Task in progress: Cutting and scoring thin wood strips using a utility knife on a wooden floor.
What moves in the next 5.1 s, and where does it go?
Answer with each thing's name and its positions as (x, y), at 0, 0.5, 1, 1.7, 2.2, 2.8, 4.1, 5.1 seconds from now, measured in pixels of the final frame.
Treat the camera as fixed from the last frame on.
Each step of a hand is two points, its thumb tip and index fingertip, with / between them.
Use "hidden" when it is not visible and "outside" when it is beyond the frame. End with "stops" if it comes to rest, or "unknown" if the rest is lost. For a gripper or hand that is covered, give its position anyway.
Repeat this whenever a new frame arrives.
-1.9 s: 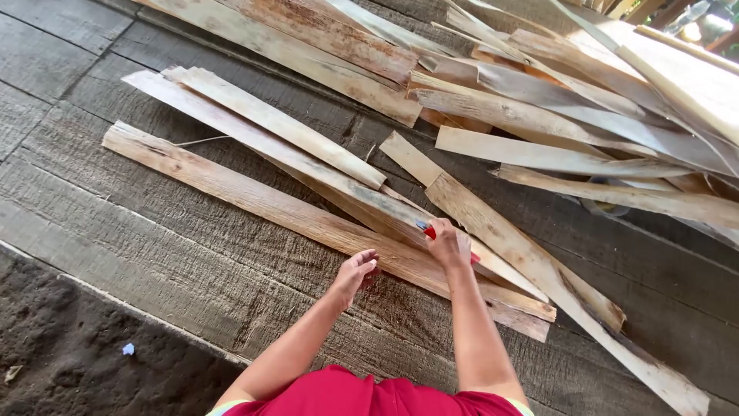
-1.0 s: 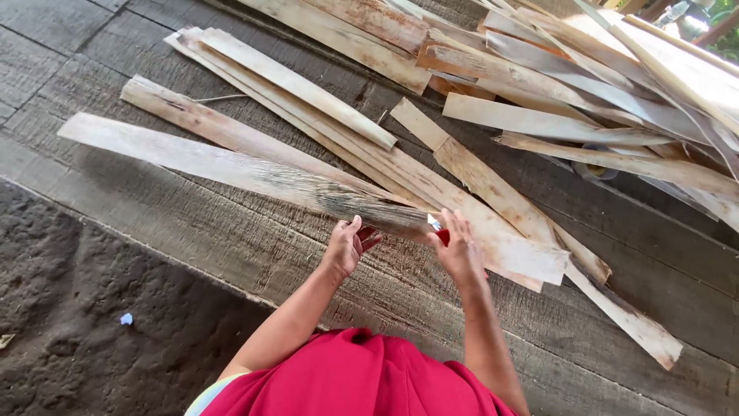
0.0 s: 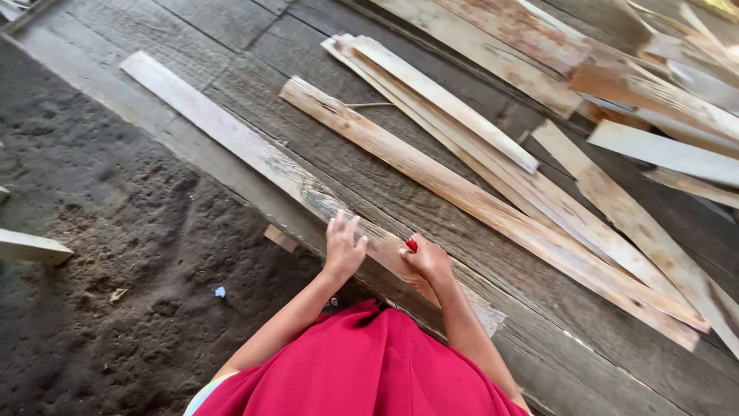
red utility knife: (416, 248) (387, 248) (404, 273) (354, 234) (323, 214) (331, 228) (320, 234) (476, 226)
wood strip with dark gray stain: (298, 185) (276, 182) (263, 193) (225, 168) (199, 150) (187, 141) (176, 135) (202, 163)
left hand: (365, 240)/(359, 218) (329, 242)/(341, 219) (330, 241)/(327, 220) (287, 210)/(283, 197) (259, 186)/(254, 176) (257, 184)/(251, 172) (243, 168)/(230, 158) (413, 239)/(415, 227)
right hand: (402, 255)/(412, 249) (373, 251)/(379, 241) (388, 281)/(398, 266) (344, 239)/(352, 234) (312, 218)/(322, 212) (320, 230)/(329, 232) (316, 233)/(321, 237) (467, 228)/(470, 223)

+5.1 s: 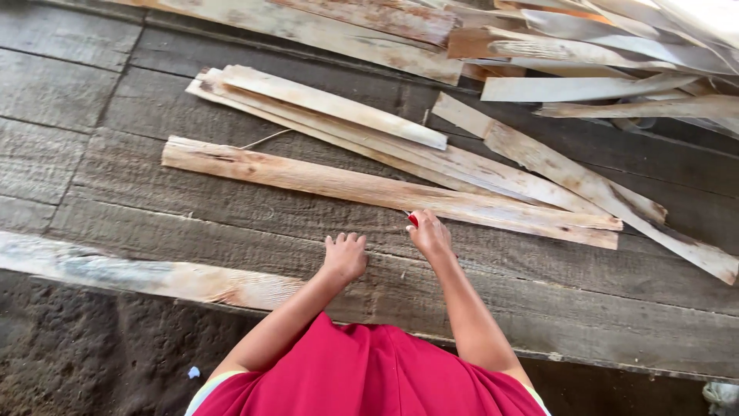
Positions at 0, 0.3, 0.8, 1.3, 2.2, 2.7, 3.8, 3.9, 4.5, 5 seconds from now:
red utility knife: (417, 222) (450, 200) (463, 176) (462, 163) (403, 189) (401, 229) (502, 313) (517, 316) (549, 307) (542, 292)
long pale wood strip with a knot near its end: hidden hidden (404, 141) (410, 142) (316, 175) (260, 206) (286, 228) (301, 231) (354, 239) (355, 235)
long pinkish speckled wood strip: (430, 157) (430, 157) (442, 143) (446, 132) (442, 143) stops
left hand: (365, 257)/(362, 244) (400, 251)/(396, 241) (420, 222)/(417, 214) (421, 224)/(417, 214) (384, 203)/(372, 202) (292, 217)/(289, 216) (449, 282)/(449, 261) (469, 291)/(471, 261) (515, 290)/(514, 266) (518, 284)/(522, 264)
right hand: (409, 228)/(410, 220) (440, 203)/(441, 189) (453, 174)/(453, 165) (443, 175)/(446, 145) (384, 203)/(377, 161) (386, 237)/(382, 196) (502, 297)/(500, 293) (518, 299)/(517, 297) (548, 291)/(542, 294) (539, 277)/(538, 282)

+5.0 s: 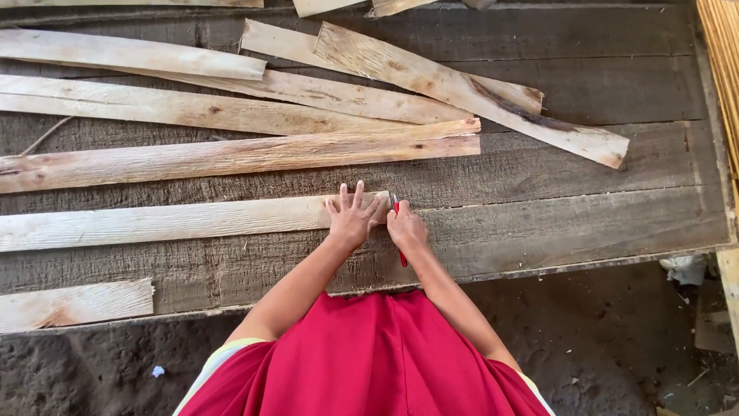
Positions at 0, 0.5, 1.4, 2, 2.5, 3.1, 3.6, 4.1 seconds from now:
red utility knife: (398, 226) (396, 224) (398, 230) (396, 238) (395, 245) (399, 227) stops
right hand: (390, 212)/(397, 216) (388, 211)/(396, 214) (388, 216)/(395, 217) (387, 227)/(393, 228) (389, 244)/(394, 245) (389, 212)/(396, 215) stops

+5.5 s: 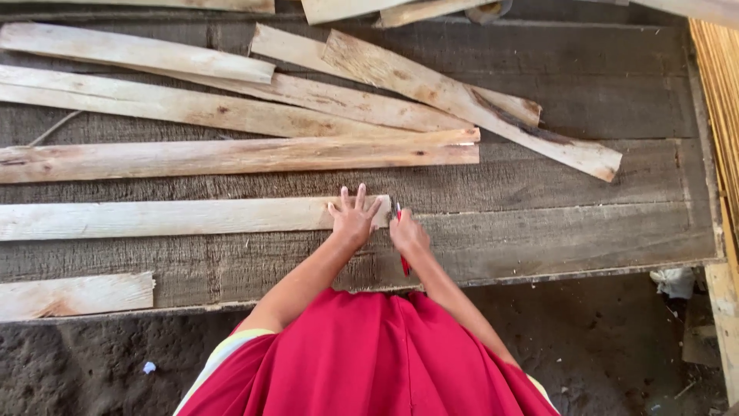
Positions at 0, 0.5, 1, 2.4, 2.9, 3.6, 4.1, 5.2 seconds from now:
red utility knife: (402, 237) (399, 235) (396, 239) (396, 247) (417, 262) (415, 253) (414, 263) (416, 252)
long pale wood strip with a knot near its end: (156, 217) (153, 218) (151, 217) (154, 218) (170, 227) (164, 232) stops
left hand: (375, 229)/(379, 203) (375, 229)/(378, 204) (376, 228)/(378, 203) (378, 228)/(377, 199) (389, 246)/(389, 212) (378, 275)/(396, 245) (377, 279)/(397, 245) (379, 269)/(397, 250)
right hand: (392, 221)/(398, 222) (388, 224)/(393, 223) (391, 242)/(397, 243) (388, 250)/(395, 250) (414, 246)/(414, 249) (409, 239)/(411, 242) (412, 254)/(414, 253) (411, 240)/(411, 244)

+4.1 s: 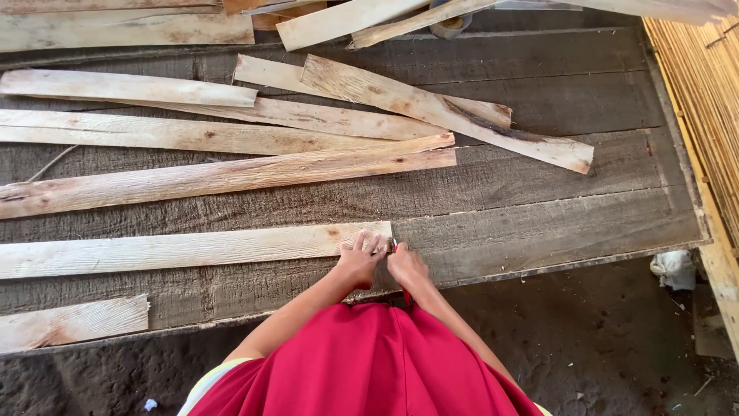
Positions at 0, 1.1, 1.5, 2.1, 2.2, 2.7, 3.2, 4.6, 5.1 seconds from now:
left hand: (366, 283)/(384, 249) (368, 274)/(385, 254) (365, 272)/(383, 256) (367, 268)/(385, 256) (367, 269)/(384, 256) (371, 269)/(385, 255) (365, 267)/(384, 257) (366, 271)/(382, 258) (368, 273)/(385, 256)

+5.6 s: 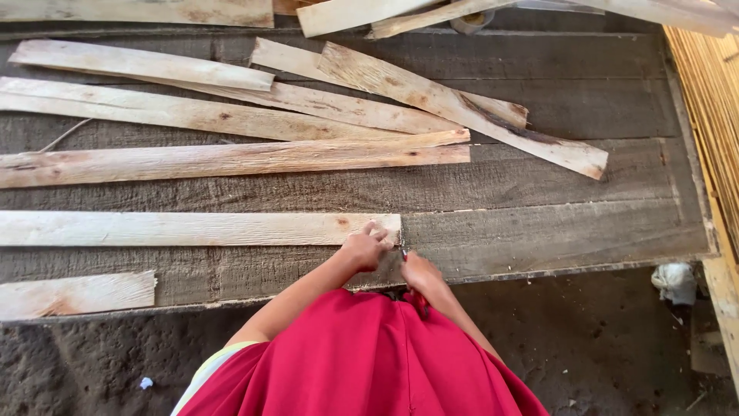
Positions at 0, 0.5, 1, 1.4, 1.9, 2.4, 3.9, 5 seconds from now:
red utility knife: (410, 273) (368, 236) (440, 219) (401, 227) (392, 237) (442, 225) (299, 246) (293, 256)
long pale wood strip with a knot near its end: (162, 229) (157, 228) (312, 221) (321, 222) (358, 227) (425, 217) stops
left hand: (373, 259)/(390, 247) (330, 245)/(336, 204) (338, 242)/(341, 202) (338, 247)/(339, 209) (335, 240)/(336, 209) (338, 249)/(338, 219) (251, 243)/(251, 224) (266, 254)/(260, 217)
right hand: (405, 258)/(406, 269) (354, 248)/(353, 214) (427, 229)/(428, 206) (388, 242)/(385, 214) (373, 252)/(370, 217) (433, 229)/(431, 202) (283, 239)/(300, 228) (279, 252)/(296, 236)

